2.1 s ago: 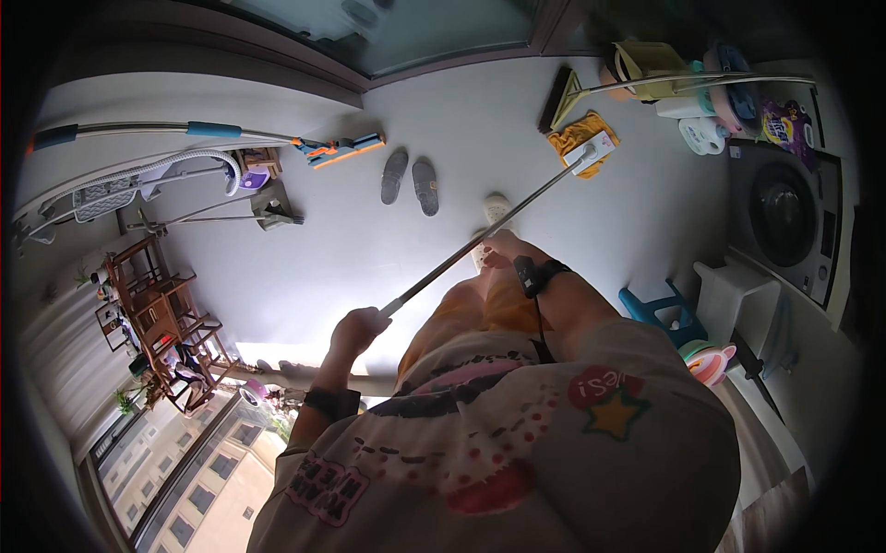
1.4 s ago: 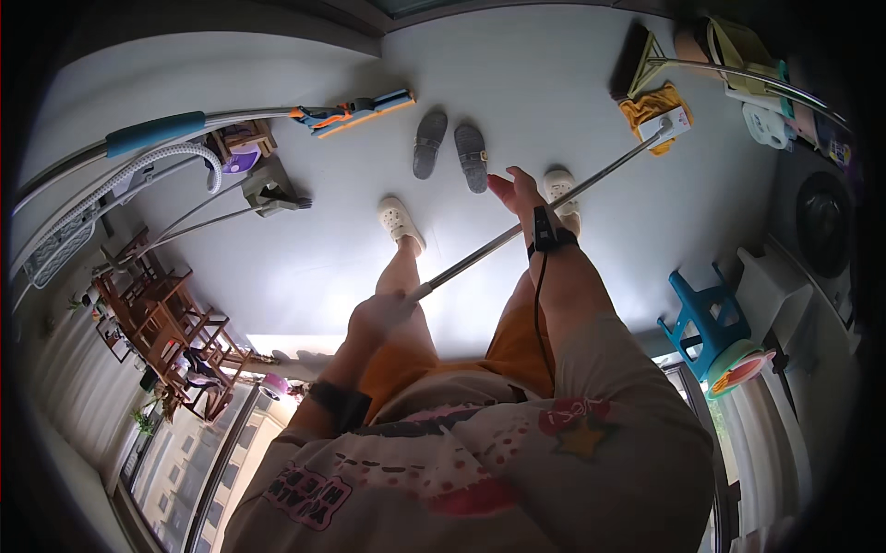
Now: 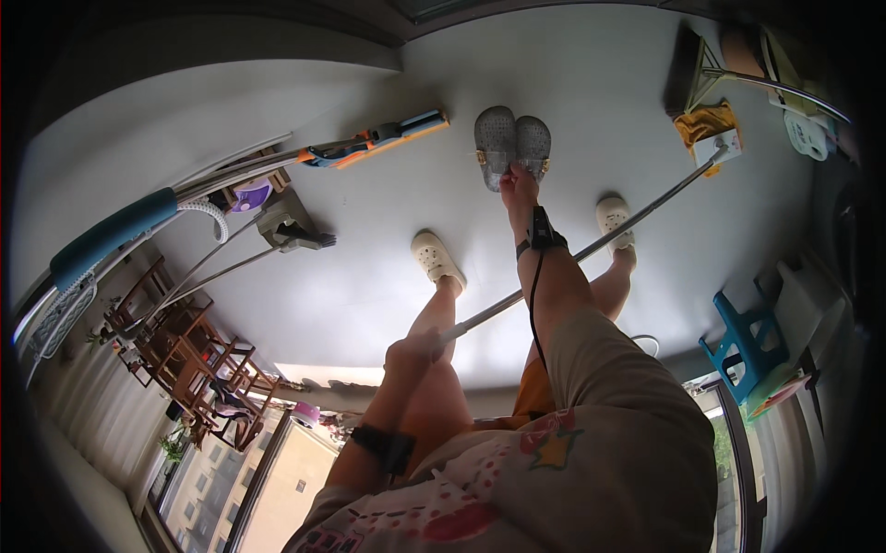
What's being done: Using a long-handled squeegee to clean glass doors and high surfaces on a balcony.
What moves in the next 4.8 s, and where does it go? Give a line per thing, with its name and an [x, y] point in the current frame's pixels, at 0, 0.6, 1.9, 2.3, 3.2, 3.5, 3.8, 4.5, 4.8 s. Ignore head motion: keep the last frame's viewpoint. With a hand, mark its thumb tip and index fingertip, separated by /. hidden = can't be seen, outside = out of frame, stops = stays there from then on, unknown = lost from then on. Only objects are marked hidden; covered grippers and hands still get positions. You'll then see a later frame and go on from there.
flat mop with yellow cloth: [713, 141] [777, 223] [730, 382] [725, 389] [744, 340] [736, 333] [734, 322] [730, 342] [743, 356]
pair of gray slippers: [512, 147] [721, 229] [496, 428] [499, 464] [558, 452] [578, 426] [585, 418] [578, 428] [583, 428]
left hand: [435, 341]/[431, 344] [466, 353]/[451, 337] [501, 375]/[490, 368] [516, 386]/[507, 386] [488, 407]/[481, 404] [503, 424]/[494, 423] [500, 429]/[491, 426] [525, 433]/[517, 431] [542, 434]/[525, 431]
right hand: [511, 161]/[516, 162] [702, 255]/[711, 240] [489, 417]/[487, 413] [493, 456]/[491, 448] [543, 450]/[541, 445] [563, 426]/[565, 420] [571, 415]/[572, 410] [559, 430]/[556, 426] [546, 436]/[550, 428]

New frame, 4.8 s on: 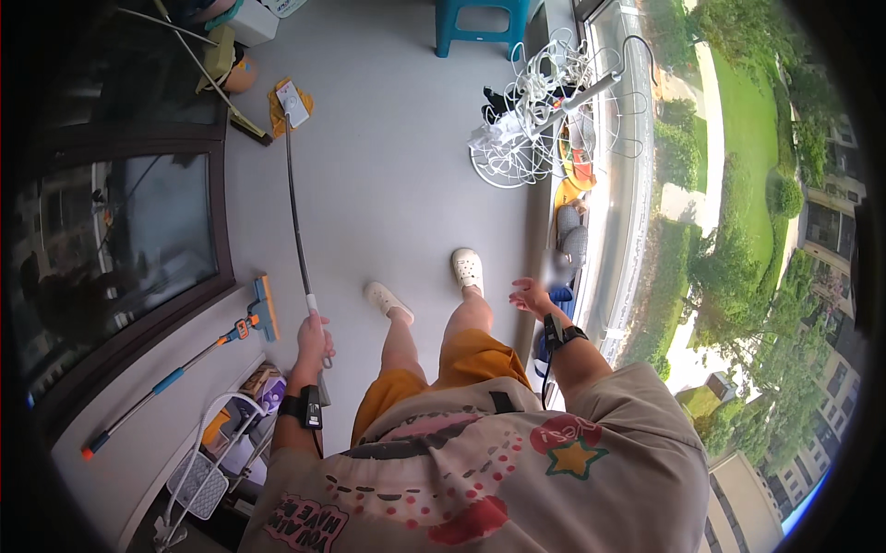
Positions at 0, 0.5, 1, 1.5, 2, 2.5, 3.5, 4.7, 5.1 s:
flat mop with yellow cloth: [291, 106] [237, 157] [246, 173] [248, 94] [224, 50] [247, 84] [303, 68] [177, 147] [154, 133]
left hand: [317, 312]/[326, 322] [294, 365]/[298, 371] [283, 412]/[288, 418] [257, 398]/[258, 391] [199, 226]/[212, 226] [257, 375]/[255, 359] [210, 287]/[222, 278] [149, 340]/[148, 338] [109, 270]/[119, 270]
right hand: [516, 294]/[515, 284] [460, 268]/[454, 261] [277, 314]/[291, 318] [267, 263]/[262, 265] [253, 148]/[254, 150] [264, 259]/[270, 258] [298, 198]/[302, 203] [238, 223]/[242, 226] [301, 101]/[303, 105]

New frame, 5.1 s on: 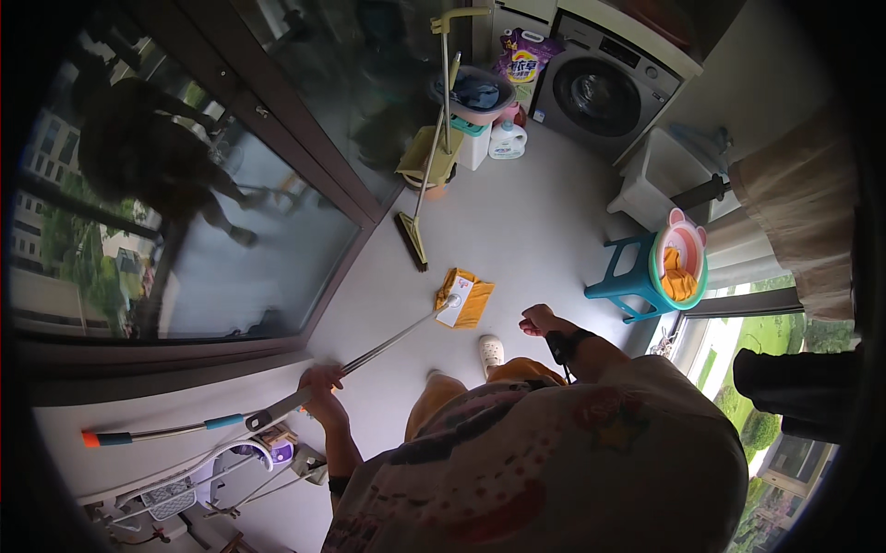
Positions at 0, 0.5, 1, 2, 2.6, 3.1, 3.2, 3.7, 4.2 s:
flat mop with yellow cloth: [458, 299] [451, 272] [448, 221] [450, 173] [446, 177] [442, 184] stops
olive green broom: [411, 239] [411, 239] [411, 239] [414, 216] [384, 192] [362, 168] [362, 152] [402, 95] [405, 98]
left hand: [313, 368]/[329, 379] [309, 270]/[322, 290] [296, 241]/[308, 258] [352, 232]/[370, 244] [346, 226]/[360, 239] [338, 228]/[352, 237] [337, 223]/[351, 234] [338, 206]/[351, 219] [334, 219]/[347, 232]
right hand: [521, 313]/[519, 317] [541, 279]/[539, 288] [513, 209]/[512, 213] [441, 80]/[438, 82] [443, 31]/[443, 35] outside outside outside outside

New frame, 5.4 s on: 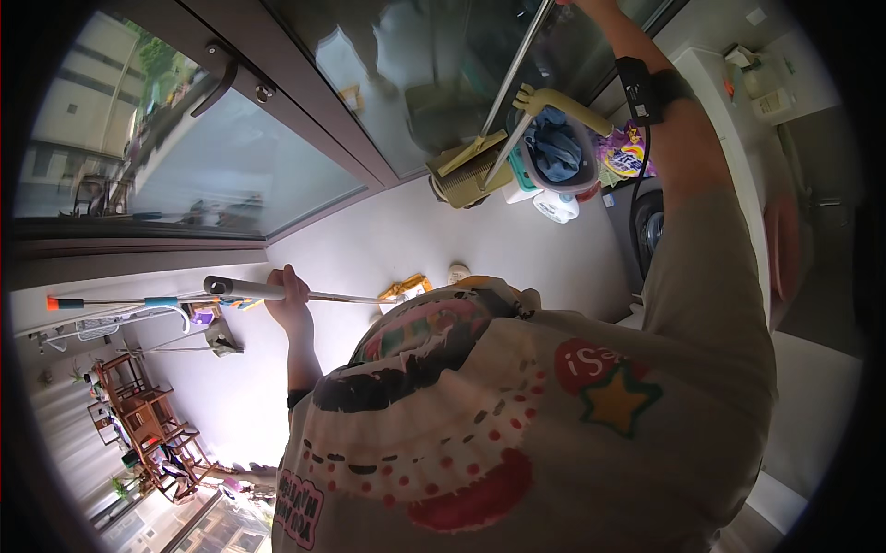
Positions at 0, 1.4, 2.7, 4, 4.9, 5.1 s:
flat mop with yellow cloth: [404, 293] [405, 293] [406, 296] [377, 262] [393, 261] [393, 261]
left hand: [287, 267]/[291, 288] [286, 268]/[289, 288] [283, 251]/[285, 272] [229, 144]/[226, 153] [370, 219]/[370, 219] [444, 178]/[445, 159]
right hand: outside [600, 23]/[601, 24] [578, 253]/[575, 252] [599, 307]/[597, 308] [576, 279]/[571, 280] [604, 194]/[603, 194]

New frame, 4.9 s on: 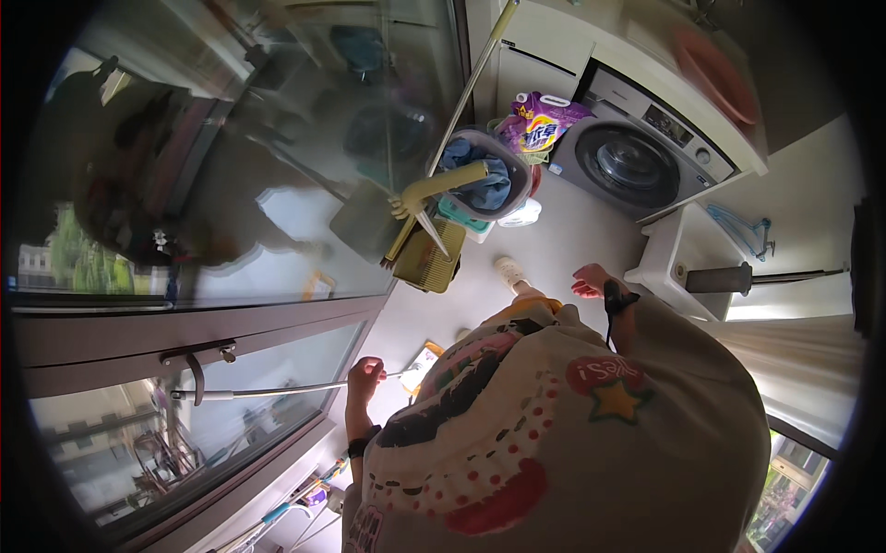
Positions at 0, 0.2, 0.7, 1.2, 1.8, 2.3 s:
olive green broom: [401, 238] [401, 238] [408, 219] [414, 238] [538, 281] [626, 266]
olive green long-handled dustpan: [428, 256] [428, 256] [436, 245] [441, 261] [508, 299] [549, 277]
left hand: [380, 365]/[380, 364] [406, 303]/[394, 285] [432, 238]/[427, 236] [404, 258]/[406, 264] [503, 288]/[499, 293] [570, 293]/[565, 290]
right hand: [576, 273]/[574, 276] [544, 188]/[543, 188] [465, 71]/[463, 68] [465, 114]/[464, 123] [660, 219]/[645, 230] [697, 291]/[688, 290]

